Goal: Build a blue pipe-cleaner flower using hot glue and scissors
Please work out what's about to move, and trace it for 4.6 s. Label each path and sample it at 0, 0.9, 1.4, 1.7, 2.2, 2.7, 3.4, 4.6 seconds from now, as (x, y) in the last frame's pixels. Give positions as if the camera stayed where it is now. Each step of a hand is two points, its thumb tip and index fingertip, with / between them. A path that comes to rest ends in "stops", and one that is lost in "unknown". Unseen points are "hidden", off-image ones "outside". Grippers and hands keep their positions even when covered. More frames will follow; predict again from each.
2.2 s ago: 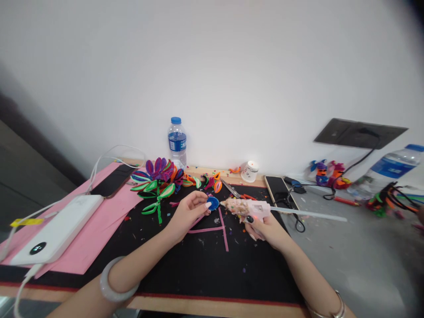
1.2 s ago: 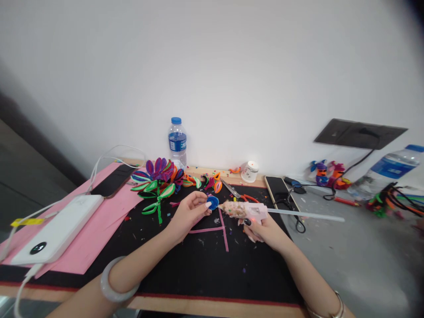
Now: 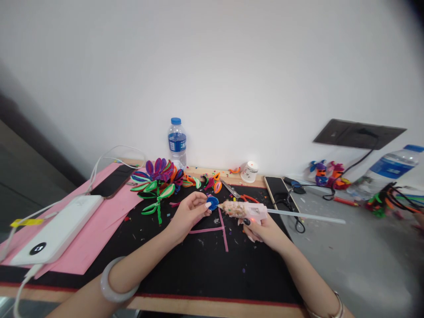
right hand: (244, 219)/(241, 223) (247, 217)/(239, 215) (245, 217)/(241, 223) (245, 218)/(242, 223) (245, 219)/(241, 223) (244, 220)/(241, 223) (243, 222)/(240, 227) (246, 216)/(239, 214)

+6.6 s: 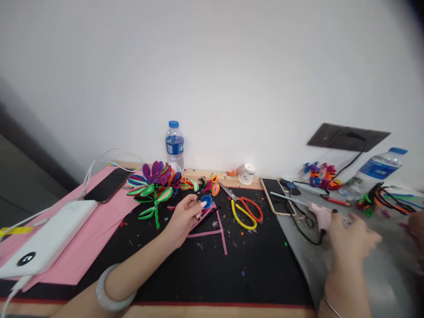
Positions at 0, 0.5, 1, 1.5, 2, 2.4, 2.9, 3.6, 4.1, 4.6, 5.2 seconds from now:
blue pipe-cleaner petal: (206, 202) (198, 195) (198, 196) (196, 193) (198, 195) (208, 206) (211, 212) (209, 207) (209, 206) (212, 210) (212, 212)
blue pipe cleaner: (204, 215) (204, 215) (198, 210) (213, 189) (222, 185) (234, 180) (217, 197) (239, 176) (249, 176) (233, 206) (247, 224)
left hand: (205, 204)/(199, 201) (197, 196)/(190, 195) (197, 197)/(190, 195) (194, 195)/(189, 191) (197, 198)/(194, 191) (207, 208)/(204, 199) (211, 213)/(208, 202) (206, 210)/(205, 200) (206, 208)/(203, 201) (212, 212)/(206, 206) (211, 213)/(207, 208)
right hand: (337, 213)/(341, 208) (230, 198)/(225, 198) (212, 199)/(206, 200) (230, 187)/(228, 184) (241, 183)/(240, 182) (243, 182)/(244, 183) (224, 195)/(224, 195) (245, 184)/(245, 184) (257, 180)/(257, 181) (241, 185)/(241, 182) (230, 195)/(226, 201)

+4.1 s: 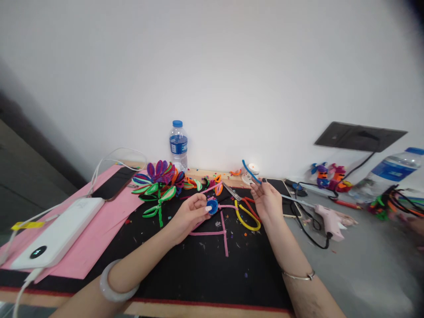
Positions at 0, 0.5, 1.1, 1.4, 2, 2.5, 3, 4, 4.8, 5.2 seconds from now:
blue pipe cleaner: (253, 176) (236, 206) (251, 225) (244, 219) (226, 204) (224, 205) stops
left hand: (210, 208)/(207, 201) (215, 212)/(209, 206) (214, 213)/(210, 208) (214, 213)/(211, 208) (213, 212)/(212, 207) stops
right hand: (262, 180)/(262, 181) (244, 185)/(245, 182) (234, 195)/(229, 201) (234, 202)/(226, 195) (232, 204)/(225, 203) (232, 206)/(222, 204) stops

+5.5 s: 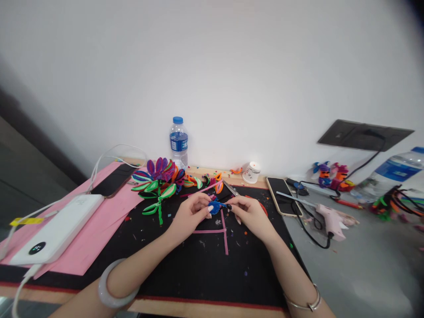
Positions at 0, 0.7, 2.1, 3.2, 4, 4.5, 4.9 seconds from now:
blue pipe cleaner: (225, 205) (240, 219) (243, 219) (232, 233) (219, 239) (215, 238) (213, 237)
right hand: (231, 207)/(226, 206) (229, 209)/(231, 214) (229, 207)/(234, 216) (225, 213)/(224, 223) (220, 218)/(221, 225) (219, 217)/(220, 225) (218, 216)/(217, 224)

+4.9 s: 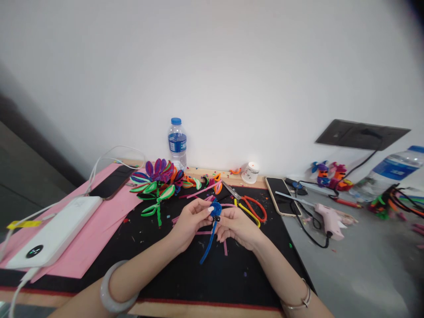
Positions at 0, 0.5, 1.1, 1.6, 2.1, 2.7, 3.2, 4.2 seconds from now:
blue pipe cleaner: (211, 238) (208, 235) (205, 231) (205, 229) stops
right hand: (216, 217)/(216, 225) (215, 216)/(215, 223) (212, 220)/(216, 221) (212, 220)/(218, 203) (213, 220)/(217, 204) stops

